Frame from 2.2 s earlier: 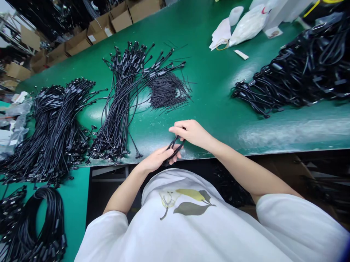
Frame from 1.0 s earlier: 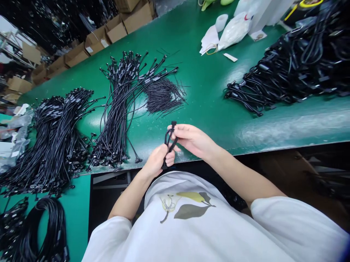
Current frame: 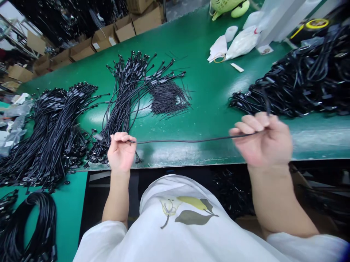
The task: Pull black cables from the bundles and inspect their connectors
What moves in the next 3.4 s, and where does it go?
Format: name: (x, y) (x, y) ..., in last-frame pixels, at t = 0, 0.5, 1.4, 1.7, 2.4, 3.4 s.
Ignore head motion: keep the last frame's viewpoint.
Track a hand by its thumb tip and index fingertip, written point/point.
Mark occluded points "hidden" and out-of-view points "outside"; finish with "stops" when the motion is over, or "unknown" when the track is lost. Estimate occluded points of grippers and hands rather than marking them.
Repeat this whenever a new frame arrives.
black cable with connectors: (186, 141) (260, 172) (187, 154) (172, 138) (177, 145) (176, 146)
left hand: (113, 132)/(116, 141) (155, 170)/(164, 161) (181, 163)/(187, 168) (148, 142)/(158, 145) (180, 158)/(183, 157) (174, 152)/(177, 160)
right hand: (260, 113)/(263, 131) (242, 129)/(232, 137) (192, 156)/(197, 157) (206, 144)/(195, 138) (179, 159)/(185, 160) (181, 134)/(176, 136)

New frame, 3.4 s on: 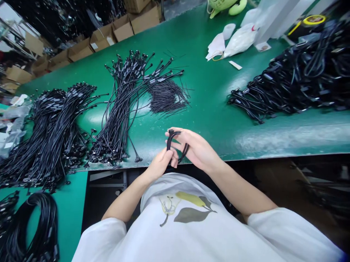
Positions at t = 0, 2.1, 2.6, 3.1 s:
black cable with connectors: (175, 144) hidden hidden (152, 141)

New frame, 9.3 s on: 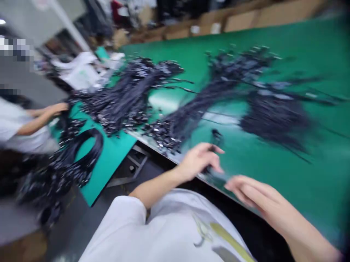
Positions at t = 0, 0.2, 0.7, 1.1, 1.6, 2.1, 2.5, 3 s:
black cable with connectors: (214, 154) (236, 154) (311, 192) (281, 183) (278, 182) (286, 185) (280, 180) (279, 179)
left hand: (226, 158)/(226, 159) (243, 161)/(241, 159) (267, 175)/(260, 163) (276, 177)/(275, 164) (273, 181)/(282, 170) (278, 185)/(294, 175) (280, 176)/(281, 171) (280, 176)/(280, 171)
right hand: (236, 183)/(229, 189) (275, 194)/(260, 189) (320, 200)/(320, 197) (284, 196)/(283, 184) (275, 191)/(276, 173) (287, 194)/(286, 178) (282, 191)/(287, 178) (273, 188)/(292, 176)

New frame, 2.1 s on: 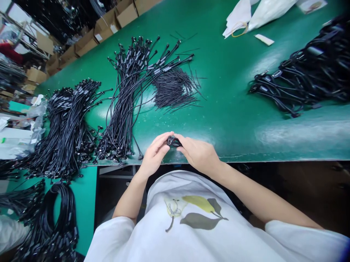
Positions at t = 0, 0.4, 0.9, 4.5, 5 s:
left hand: (169, 147)/(173, 134) (169, 139)/(174, 132) (169, 140)/(173, 133) unknown

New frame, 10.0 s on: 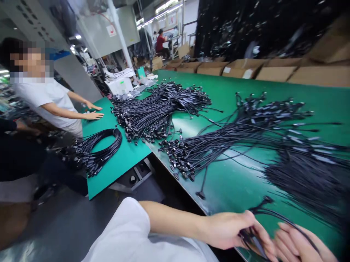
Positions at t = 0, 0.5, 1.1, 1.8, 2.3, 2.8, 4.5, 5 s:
black cable with connectors: (262, 222) (276, 241) (275, 251) (270, 254) (268, 256) (294, 220) (307, 225) (303, 240)
left hand: (250, 206)/(265, 233) (260, 223)/(256, 240) outside (269, 246)/(258, 246) (274, 260)/(254, 257) (298, 227)/(276, 227) unknown

